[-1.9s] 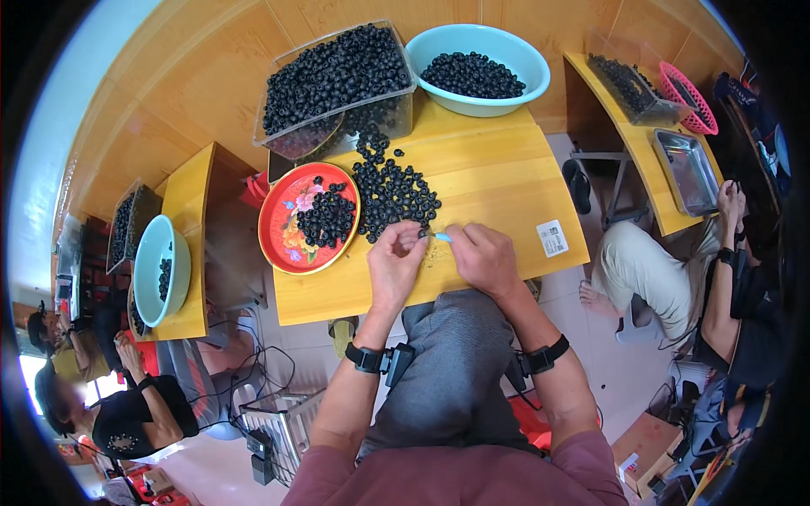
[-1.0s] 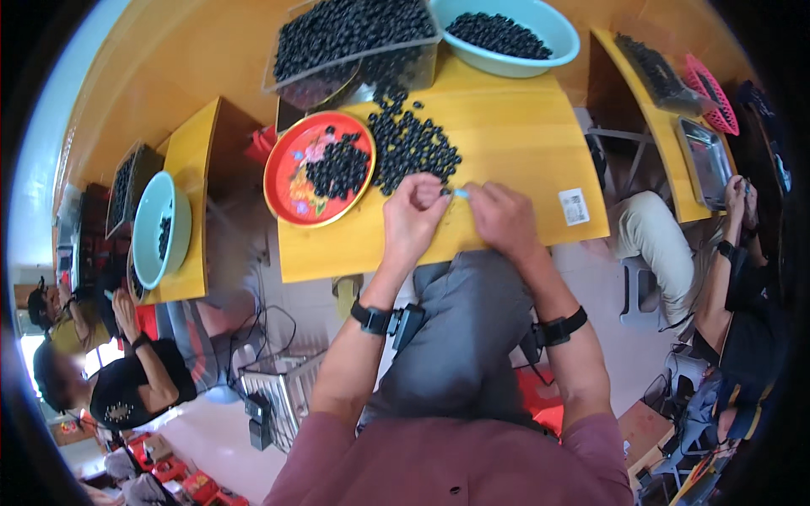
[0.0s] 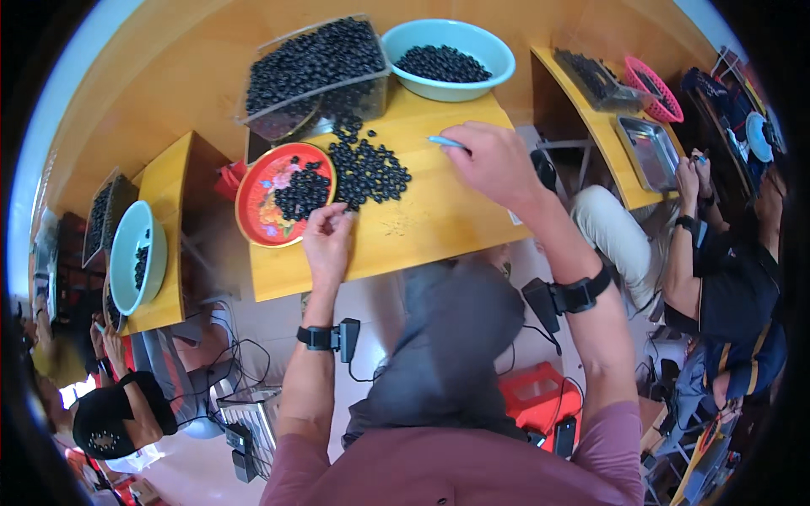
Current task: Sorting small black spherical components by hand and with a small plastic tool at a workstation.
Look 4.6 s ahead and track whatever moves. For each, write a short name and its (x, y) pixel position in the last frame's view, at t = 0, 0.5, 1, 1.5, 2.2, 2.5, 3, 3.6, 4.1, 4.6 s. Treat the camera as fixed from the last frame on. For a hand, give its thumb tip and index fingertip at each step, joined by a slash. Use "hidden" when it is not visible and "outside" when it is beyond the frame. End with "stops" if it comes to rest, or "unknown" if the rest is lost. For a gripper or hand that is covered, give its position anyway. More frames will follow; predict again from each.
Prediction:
small light-blue plastic tool: (445, 142) (392, 195) (419, 186) (426, 192) (394, 203) (402, 209) (393, 214) (395, 209) (399, 205) (391, 215)
small black round component: hidden hidden hidden (362, 209) (373, 212) stops
left hand: (348, 215)/(343, 206) (350, 215)/(345, 207) (321, 207)/(318, 198) (368, 212)/(356, 205) (382, 213)/(373, 207) (382, 216)/(375, 208) (383, 219)/(373, 202) (383, 219)/(372, 205) (381, 217)/(374, 209) (377, 216)/(372, 206)
right hand: (448, 147)/(445, 142) (389, 201)/(393, 200) (420, 193)/(422, 191) (428, 198)/(431, 193) (395, 207)/(397, 204) (404, 212)/(406, 205) (400, 217)/(402, 212) (408, 215)/(406, 206) (404, 210)/(405, 205) (400, 217)/(401, 214)

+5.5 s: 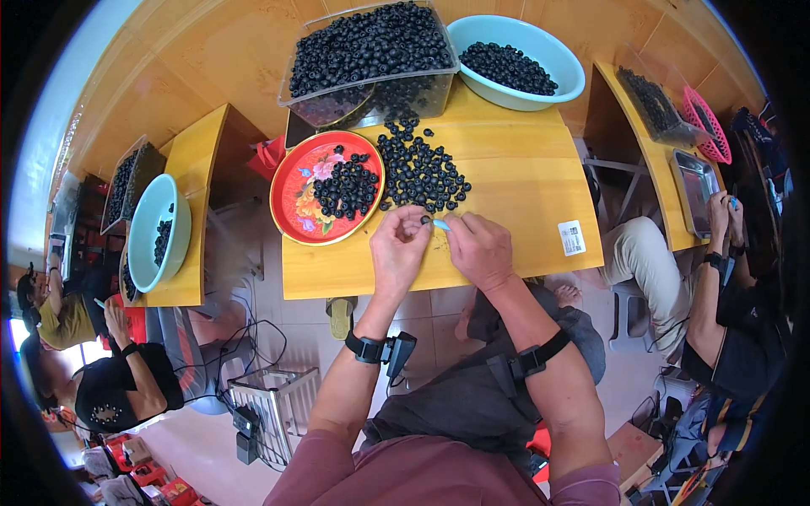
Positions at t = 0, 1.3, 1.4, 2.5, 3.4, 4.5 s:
left hand: (427, 225)/(419, 209) (403, 219)/(409, 209) (406, 220)/(410, 210) (427, 223)/(418, 206) stops

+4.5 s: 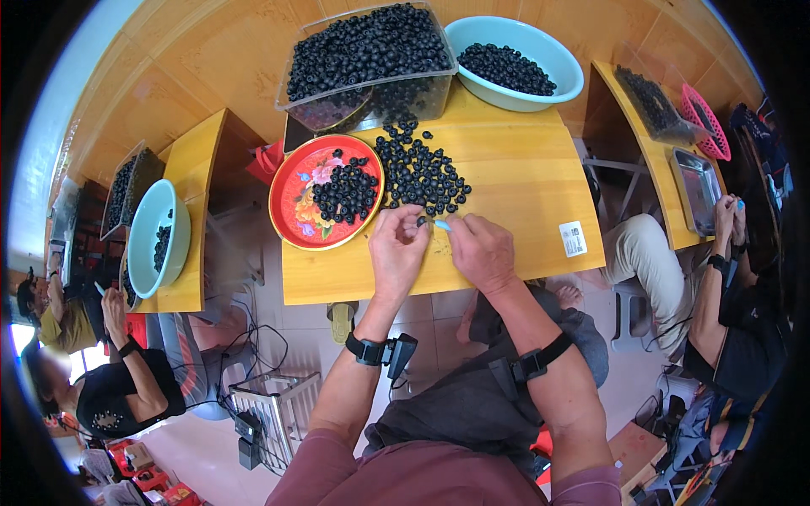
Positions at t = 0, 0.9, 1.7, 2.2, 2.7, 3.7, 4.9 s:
small light-blue plastic tool: (442, 225) (454, 214) (457, 211) (454, 215) (439, 225) (447, 219) (438, 227)
left hand: (426, 225)/(419, 210) (406, 219)/(401, 207) (417, 216)/(406, 207) (421, 224)/(419, 209) (427, 226)/(421, 209) (427, 227)/(420, 214) (425, 228)/(415, 208)

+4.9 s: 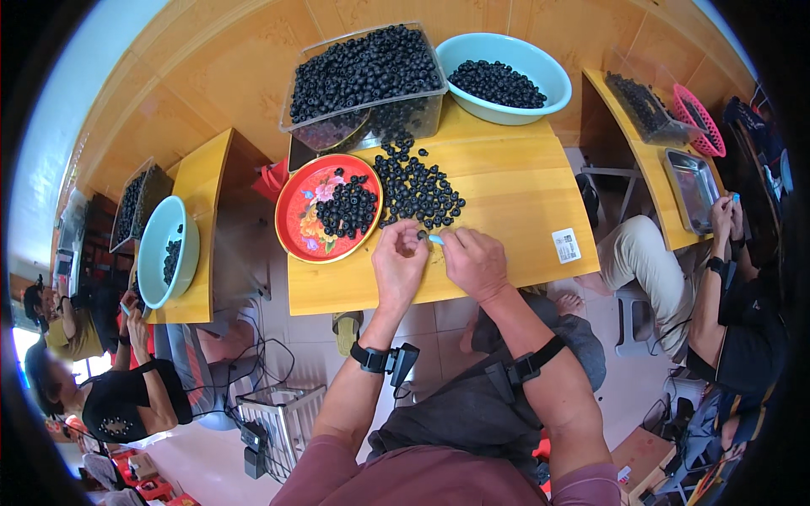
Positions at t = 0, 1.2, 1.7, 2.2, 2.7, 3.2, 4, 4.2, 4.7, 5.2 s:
small light-blue plastic tool: (435, 239) (435, 241) (449, 230) (455, 222) (456, 223) (453, 224) (438, 236) stops
small black round component: (421, 234) (419, 236) (401, 234) hidden hidden hidden hidden hidden hidden hidden
left hand: (423, 240)/(413, 222) (421, 243)/(409, 225) (399, 238)/(398, 230) (430, 229)/(425, 219) (419, 237)/(423, 226) stops
right hand: (446, 244)/(446, 239) (447, 246)/(447, 238) (454, 239)/(453, 231) (459, 229)/(460, 220) (458, 229)/(460, 220) (458, 229)/(458, 223) (448, 240)/(448, 234) stops

